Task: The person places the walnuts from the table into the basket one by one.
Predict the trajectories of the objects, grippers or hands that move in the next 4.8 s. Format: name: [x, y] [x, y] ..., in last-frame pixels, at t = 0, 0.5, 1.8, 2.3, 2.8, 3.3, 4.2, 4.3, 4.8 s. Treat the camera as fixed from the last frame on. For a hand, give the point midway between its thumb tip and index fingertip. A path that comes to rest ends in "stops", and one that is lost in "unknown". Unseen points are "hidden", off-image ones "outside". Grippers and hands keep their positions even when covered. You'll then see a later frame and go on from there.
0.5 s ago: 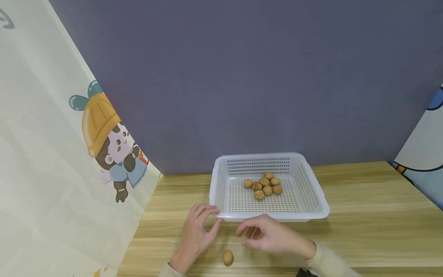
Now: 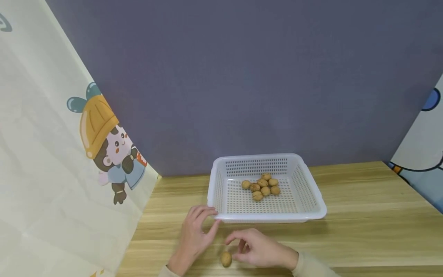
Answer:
light brown walnut: [226, 259] [226, 262] [234, 266] [236, 245] [235, 202] [240, 165] [243, 183] [245, 184] [247, 187]
right hand: [229, 255] [228, 265] [234, 271] [236, 252] [236, 205] [241, 167] [243, 184] [243, 187] [247, 189]

